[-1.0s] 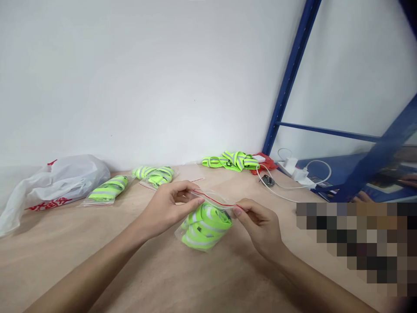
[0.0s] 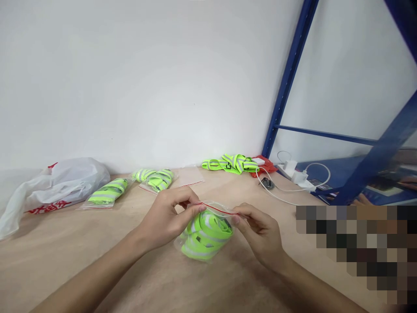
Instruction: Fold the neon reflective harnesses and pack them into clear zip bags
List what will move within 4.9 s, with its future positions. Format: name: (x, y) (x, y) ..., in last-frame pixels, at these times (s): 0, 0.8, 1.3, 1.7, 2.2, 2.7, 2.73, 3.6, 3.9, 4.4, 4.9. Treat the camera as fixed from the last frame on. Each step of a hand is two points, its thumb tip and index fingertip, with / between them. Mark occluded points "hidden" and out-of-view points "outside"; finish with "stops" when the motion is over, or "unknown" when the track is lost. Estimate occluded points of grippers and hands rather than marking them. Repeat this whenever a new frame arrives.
zip bag with folded neon harness: (206, 234) (216, 261) (216, 265) (216, 266) (216, 268) (216, 268) (216, 268) (216, 271) (216, 271) (215, 272) (215, 277)
left hand: (203, 204)/(200, 213) (211, 212)/(208, 221) (211, 215)/(208, 220) (211, 218)/(208, 222) (215, 217)/(211, 227) (217, 222)/(210, 229) (216, 222)/(210, 229) (218, 231)/(210, 231) (217, 231)/(210, 231) (214, 230)/(208, 231) (220, 242)/(212, 241)
right hand: (233, 214)/(229, 217) (225, 213)/(224, 219) (224, 217)/(224, 222) (222, 218)/(224, 224) (218, 220)/(217, 227) (217, 222)/(218, 229) (216, 222)/(218, 229) (217, 223)/(219, 232) (216, 224)/(222, 232) (215, 225)/(220, 235) (210, 233)/(216, 242)

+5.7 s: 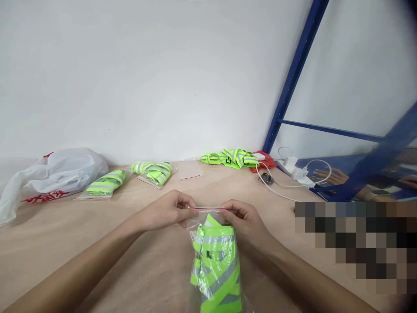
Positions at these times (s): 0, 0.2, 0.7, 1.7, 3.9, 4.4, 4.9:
zip bag with folded neon harness: (216, 261) (216, 255) (219, 260) (223, 265) (183, 169) stops
empty clear zip bag: (190, 170) (190, 170) (190, 170) (188, 172) (153, 244) (159, 225) (116, 224)
neon reflective harness with black buckles: (230, 158) (230, 158) (230, 158) (230, 158) (230, 158) (231, 159) (226, 169)
left hand: (204, 215)/(197, 222) (199, 207)/(189, 215) (207, 209)/(204, 215) (194, 188)/(194, 179) (195, 302)/(212, 292) (182, 279)/(202, 272) (145, 251)/(164, 239)
right hand: (219, 211)/(218, 216) (223, 205)/(222, 211) (221, 209)/(223, 216) (222, 225)/(229, 230) (193, 193)/(191, 190) (224, 168)/(226, 160) (218, 191)/(219, 180)

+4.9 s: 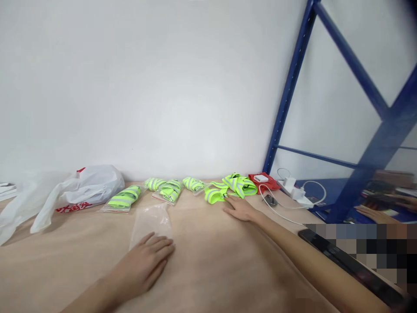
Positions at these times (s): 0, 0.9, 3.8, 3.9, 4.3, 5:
neon reflective harness with black buckles: (231, 188) outside outside (191, 312) outside outside
left hand: (161, 260)/(177, 251) (133, 266)/(133, 249) (44, 268)/outside (58, 274)/outside (152, 293)/(131, 312) (169, 297)/(166, 303)
right hand: (223, 209)/(224, 198) (243, 305)/(242, 294) (260, 246)/(263, 238) (254, 241)/(254, 226) outside outside/(230, 291)

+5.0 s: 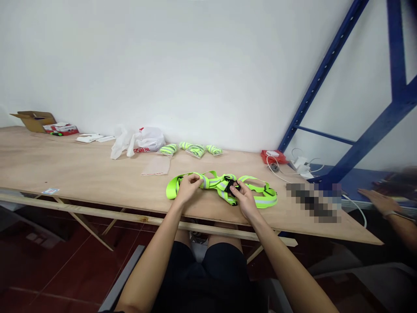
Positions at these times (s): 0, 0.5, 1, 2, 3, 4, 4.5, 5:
neon reflective harness with black buckles: (220, 187) (225, 184) (221, 184) (225, 189) (226, 162) (207, 188) (222, 180) (217, 175)
left hand: (203, 179)/(201, 183) (189, 171)/(190, 172) (205, 172)/(208, 158) (220, 173)/(222, 175) (164, 123)/(160, 120) (167, 174)/(168, 176) (201, 161)/(199, 166) (183, 161)/(180, 164)
right hand: (230, 186)/(231, 186) (241, 179)/(241, 176) (228, 182)/(225, 179) (228, 184)/(222, 180) (267, 158)/(263, 156) (242, 196)/(241, 191) (265, 181)/(265, 181) (292, 180)/(292, 181)

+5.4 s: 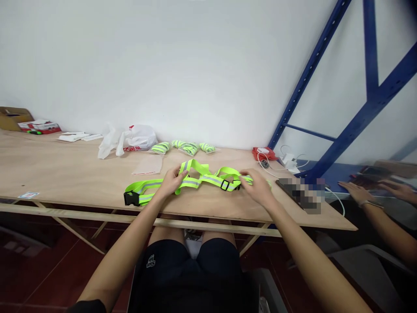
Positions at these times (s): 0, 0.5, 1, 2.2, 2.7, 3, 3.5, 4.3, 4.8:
neon reflective harness with black buckles: (203, 178) (201, 181) (200, 186) (203, 183) (203, 186) (202, 189) stops
left hand: (190, 171)/(190, 170) (197, 193)/(189, 192) (192, 196)/(191, 197) (182, 207)/(183, 187) (170, 202)/(173, 192) (149, 203)/(160, 190) (153, 194)/(153, 191) (143, 202)/(148, 192) (144, 196)/(148, 188)
right hand: (241, 178)/(238, 173) (228, 181)/(221, 180) (239, 181)/(239, 182) (239, 172)/(237, 166) (244, 197)/(234, 189) (243, 197)/(237, 184) (254, 195)/(253, 190) (255, 194)/(255, 196) (248, 192)/(251, 194)

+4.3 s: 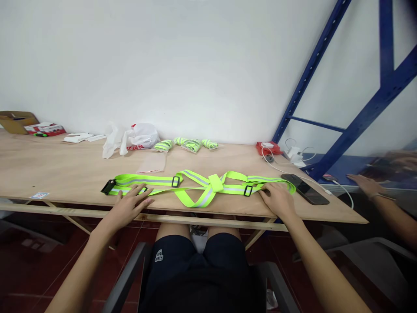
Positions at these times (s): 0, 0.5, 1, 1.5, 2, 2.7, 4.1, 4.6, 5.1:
neon reflective harness with black buckles: (205, 186) (205, 186) (204, 187) (202, 187) (198, 187) (197, 189) (194, 189) (196, 190) (192, 185)
left hand: (149, 199)/(153, 189) (149, 193)/(153, 185) (181, 197)/(186, 193) (180, 196)/(184, 193) (178, 194)/(181, 193) (177, 194)/(179, 192) (168, 193)/(175, 191) (180, 205)/(184, 193) (177, 188)/(177, 197)
right hand: (260, 189)/(261, 191) (254, 187)/(257, 189) (230, 184)/(228, 182) (267, 194)/(266, 190) (274, 194)/(265, 190) (283, 193)/(281, 192) (287, 203)/(283, 201) (270, 197)/(265, 189) (205, 200)/(202, 195)

